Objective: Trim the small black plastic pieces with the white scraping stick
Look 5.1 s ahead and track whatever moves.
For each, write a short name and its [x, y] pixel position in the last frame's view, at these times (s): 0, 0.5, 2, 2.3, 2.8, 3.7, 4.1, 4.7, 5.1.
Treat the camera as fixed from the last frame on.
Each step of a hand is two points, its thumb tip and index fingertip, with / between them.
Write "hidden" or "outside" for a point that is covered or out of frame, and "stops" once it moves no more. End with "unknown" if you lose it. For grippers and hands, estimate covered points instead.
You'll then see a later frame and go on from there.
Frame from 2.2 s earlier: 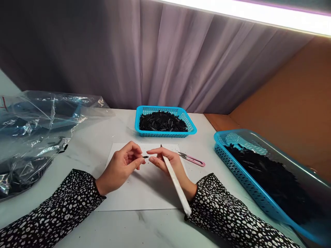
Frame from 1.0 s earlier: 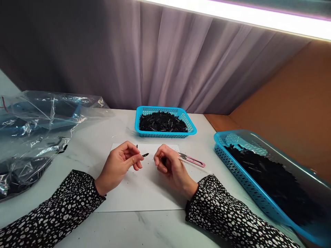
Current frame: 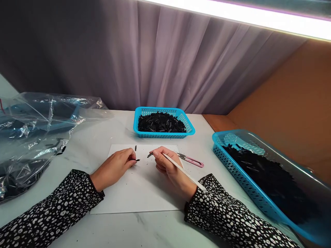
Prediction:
white scraping stick: [183, 172] [182, 168] [189, 193] [204, 182] [186, 197] [175, 211] [204, 193] [197, 196] [173, 203]
small black plastic piece: [137, 161] [142, 158] [142, 157] [142, 155] [140, 157] [145, 166] [142, 157] [143, 159] [144, 161]
left hand: [136, 161]/[134, 163] [145, 160]/[138, 162] [144, 157]/[135, 164] [143, 156]/[134, 163] [141, 157]/[133, 164] [146, 160]/[137, 169] [145, 159]/[136, 169] [147, 159]/[139, 170] [148, 160]/[139, 171]
right hand: [154, 151]/[153, 157] [155, 149]/[155, 158] [154, 163]/[150, 160] [153, 159]/[150, 162] [155, 167]/[151, 172] [153, 174]/[148, 181] [157, 163]/[158, 167] [150, 168]/[149, 170] [154, 169]/[146, 175]

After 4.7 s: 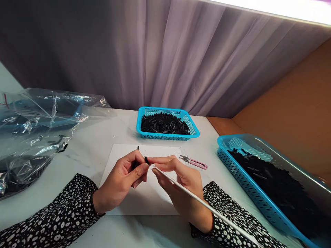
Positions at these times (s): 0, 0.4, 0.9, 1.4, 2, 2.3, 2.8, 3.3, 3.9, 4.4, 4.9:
white scraping stick: [204, 204] [179, 211] [200, 180] [202, 197] [186, 170] [171, 184] [173, 188] [174, 182] [179, 190] [203, 165] [172, 195]
small black plastic piece: [146, 161] [148, 164] [149, 163] [147, 162] [142, 162] [143, 162] [150, 158] [152, 150] [154, 156] [166, 160] hidden
small black plastic piece: hidden hidden hidden hidden hidden hidden [144, 160] [142, 151] [143, 151] [147, 157] [149, 159]
left hand: [151, 162]/[142, 172] [152, 163]/[142, 173] [153, 164]/[141, 174] [149, 163]/[140, 172] [147, 163]/[151, 156] [148, 165]/[150, 149] [148, 162]/[150, 154] [147, 153]/[147, 150] [145, 151]/[139, 157] [146, 154]/[139, 163] [145, 163]/[146, 162]
right hand: [154, 171]/[153, 173] [158, 172]/[150, 178] [162, 152]/[161, 155] [155, 167]/[157, 171] [161, 147]/[161, 153] [151, 157]/[148, 157] [153, 157]/[151, 157] [156, 150]/[156, 155] [157, 154]/[160, 163] [165, 150]/[162, 157] [153, 158]/[150, 160]

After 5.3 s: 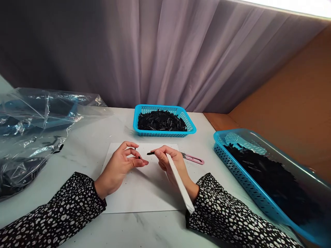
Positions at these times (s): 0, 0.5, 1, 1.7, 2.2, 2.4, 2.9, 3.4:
white scraping stick: [179, 182] [186, 172] [179, 191] [184, 192] [189, 191] [192, 186] stops
small black plastic piece: [151, 154] [154, 153] [146, 160] [146, 159] [149, 158] [151, 157] stops
small black plastic piece: [135, 145] [135, 145] [135, 145] [138, 148] [139, 149] [145, 154] [144, 158] [144, 158]
left hand: [146, 159]/[138, 149] [148, 156]/[144, 154] [148, 159]/[141, 160] [137, 153]/[141, 156] [142, 151]/[142, 149] [148, 155]/[148, 150] [150, 164]/[147, 153] [150, 163]/[146, 153]
right hand: [154, 149]/[152, 156] [157, 147]/[160, 157] [148, 158]/[145, 157] [149, 157]/[147, 157] [153, 155]/[149, 157] [155, 152]/[151, 157] stops

